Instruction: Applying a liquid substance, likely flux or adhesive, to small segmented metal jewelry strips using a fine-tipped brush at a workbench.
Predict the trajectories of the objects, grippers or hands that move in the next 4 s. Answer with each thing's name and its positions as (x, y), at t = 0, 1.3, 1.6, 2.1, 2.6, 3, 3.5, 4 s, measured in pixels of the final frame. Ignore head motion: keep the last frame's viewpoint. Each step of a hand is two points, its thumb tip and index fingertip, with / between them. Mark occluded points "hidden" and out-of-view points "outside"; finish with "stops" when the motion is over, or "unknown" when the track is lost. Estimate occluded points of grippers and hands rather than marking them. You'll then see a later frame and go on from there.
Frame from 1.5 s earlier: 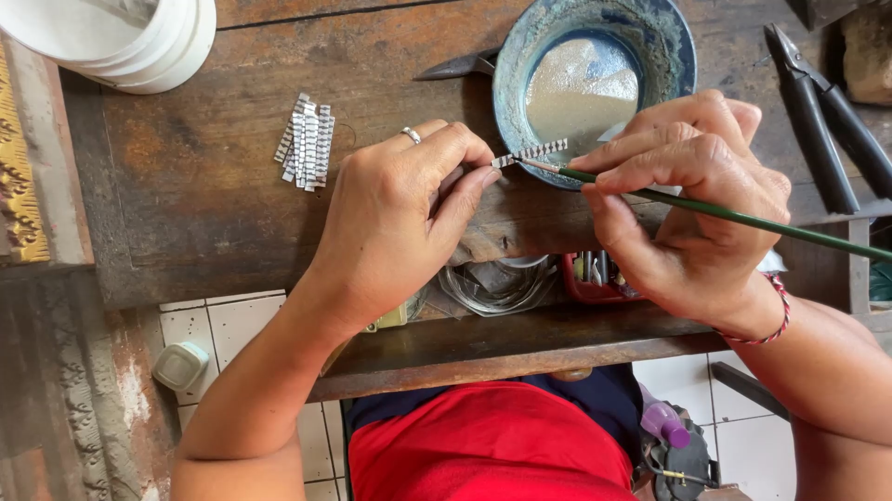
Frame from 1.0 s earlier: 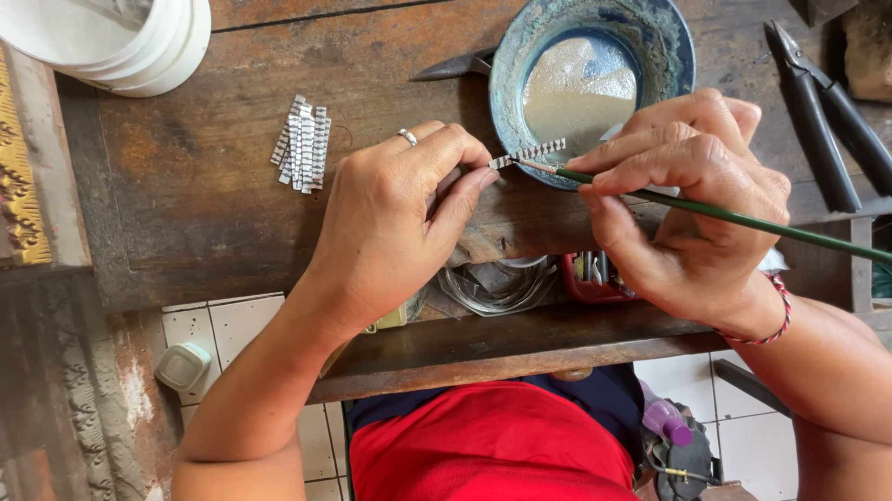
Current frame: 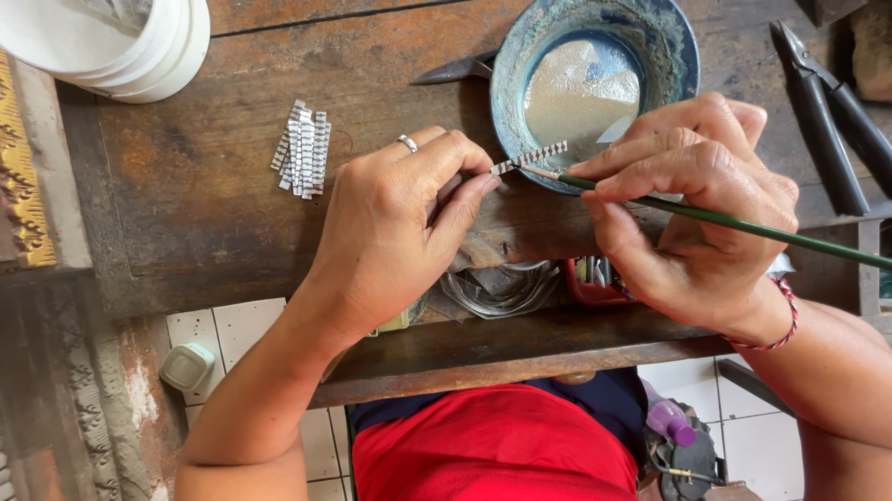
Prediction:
segmented silver jewelry strip: (530, 157) (529, 155) (528, 153) (528, 154) (526, 146) (522, 140) stops
green fine-tipped brush: (716, 217) (718, 217) (718, 219) (718, 218) (817, 75) (803, 88) (798, 109) (819, 137)
right hand: (595, 180)/(609, 194) (599, 179)/(612, 194) (595, 178)/(607, 196) (595, 181)/(611, 196) (704, 67)/(754, 61) (685, 76)/(706, 81) (693, 84)/(724, 98) (696, 104)/(733, 99)

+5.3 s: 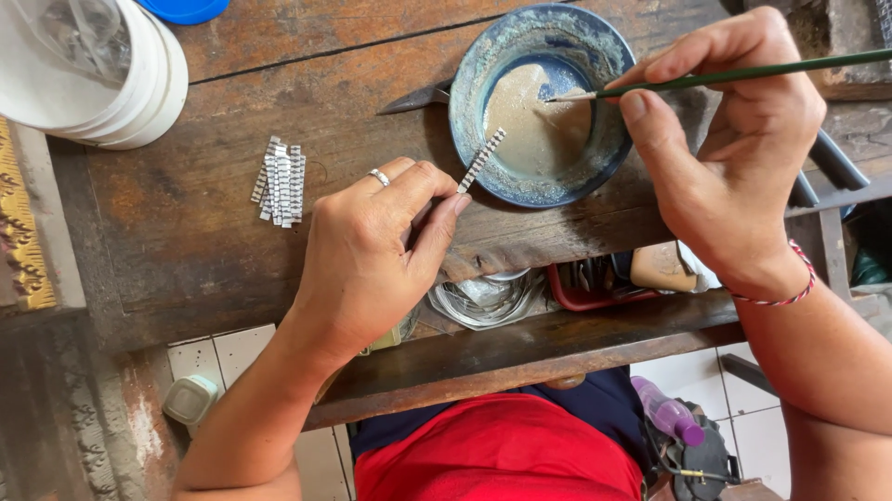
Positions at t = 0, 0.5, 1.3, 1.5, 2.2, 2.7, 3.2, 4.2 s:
green fine-tipped brush: (733, 75) (672, 209) (667, 212) (667, 212) (666, 215) (666, 215) (732, 93) (686, 167)
right hand: (633, 79)/(669, 75) (563, 188)/(571, 201) (556, 184)/(560, 201) (555, 186)/(558, 203) (559, 186)/(559, 203) (560, 189)/(560, 202) (634, 83)/(647, 88) (601, 156)/(611, 166)

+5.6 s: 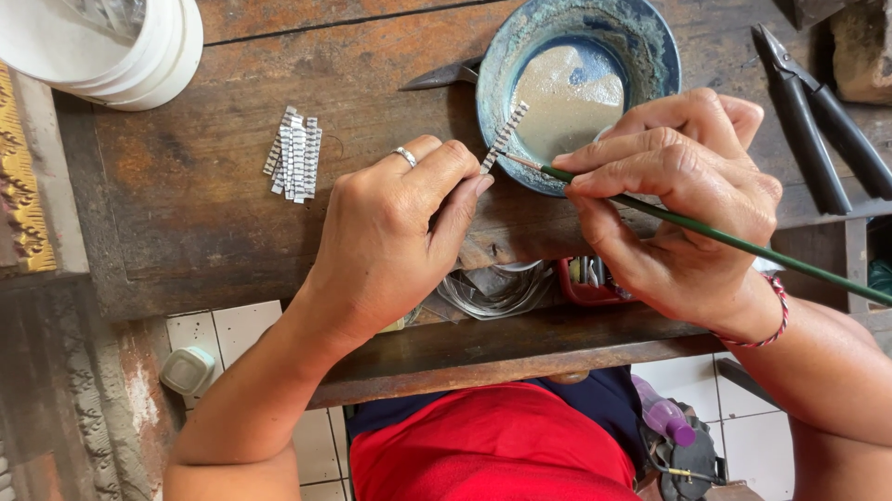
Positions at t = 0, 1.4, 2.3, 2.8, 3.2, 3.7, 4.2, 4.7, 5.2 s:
green fine-tipped brush: (700, 228) (802, 61) (776, 84) (706, 231) (702, 232) (697, 231) stops
right hand: (576, 172)/(581, 190) (693, 61)/(752, 50) (681, 77)/(736, 71) (583, 181)/(600, 195) (576, 174)/(588, 196) (575, 175)/(583, 194) (575, 178)/(588, 192) (576, 177)/(588, 192) (571, 180)/(580, 194)

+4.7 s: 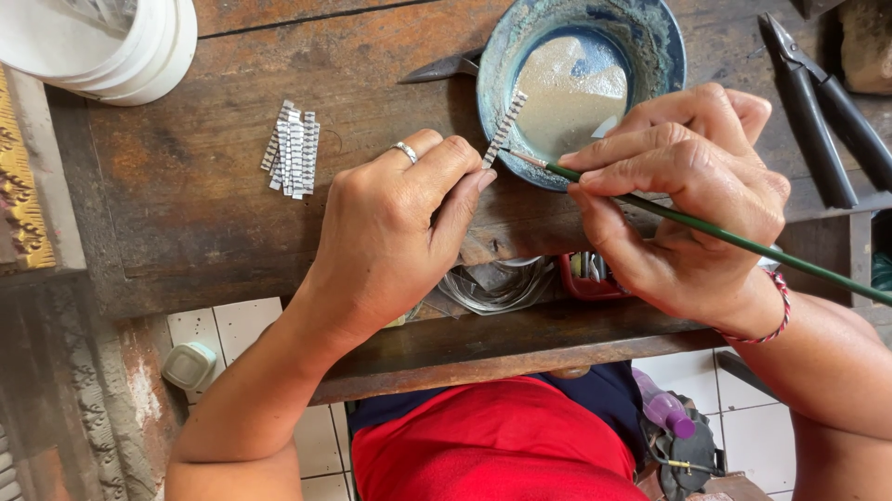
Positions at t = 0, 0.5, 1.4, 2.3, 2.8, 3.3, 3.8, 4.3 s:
green fine-tipped brush: (702, 225) (698, 228) (696, 227) (695, 233) (696, 233) (696, 234) (696, 232) (817, 52)
right hand: (579, 171)/(590, 186) (574, 174)/(583, 188) (573, 177)/(588, 192) (570, 178)/(583, 192) (572, 178)/(585, 192) (573, 177)/(584, 192) (571, 178)/(580, 192) (702, 51)/(773, 25)

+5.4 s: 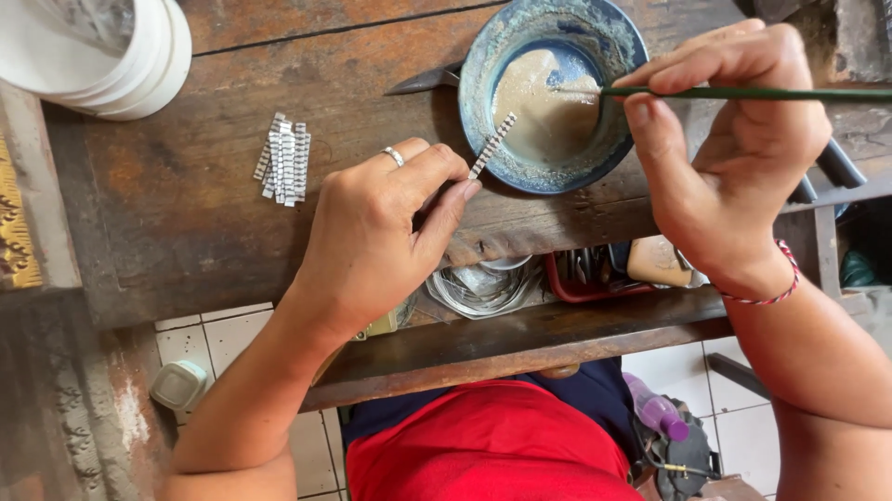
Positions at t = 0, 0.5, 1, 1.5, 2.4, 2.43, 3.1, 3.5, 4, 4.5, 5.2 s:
green fine-tipped brush: (742, 93) (745, 83) (692, 196) (692, 195) (686, 205) (686, 205) (685, 215) (682, 225) (675, 221) stops
right hand: (642, 78)/(674, 86) (640, 79)/(654, 75) (576, 164)/(590, 177) (576, 164)/(587, 181) (562, 166)/(573, 182) (563, 167)/(574, 182) (572, 168)/(585, 186) (569, 172)/(578, 190) stops

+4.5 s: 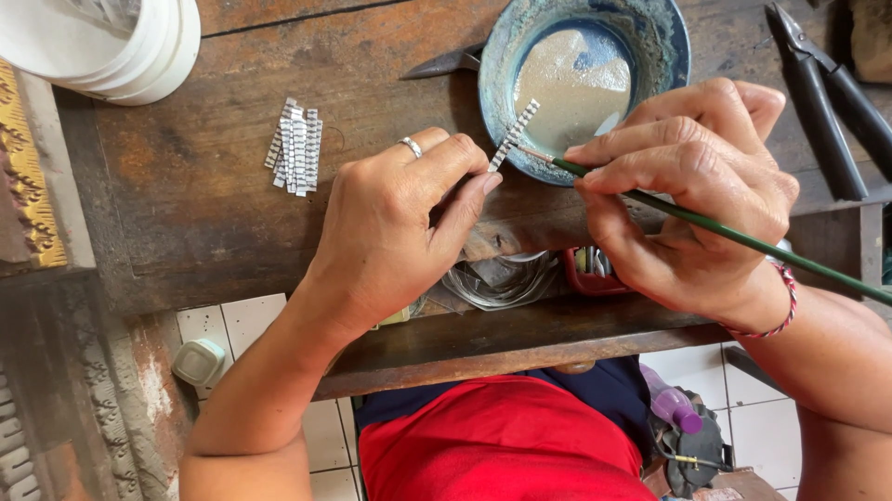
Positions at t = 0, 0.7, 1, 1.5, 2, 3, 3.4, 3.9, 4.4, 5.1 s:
green fine-tipped brush: (711, 224) (709, 224) (709, 223) (703, 233) (685, 261) (664, 261) (665, 263) (665, 263) (671, 264) (801, 58)
right hand: (588, 171)/(594, 183) (592, 165)/(598, 185) (595, 166)/(598, 185) (590, 173)/(589, 186) (595, 181)/(585, 203) (593, 196)/(570, 208) (589, 197)/(569, 208) (593, 195)/(567, 206) (591, 196)/(573, 206) (696, 52)/(740, 50)

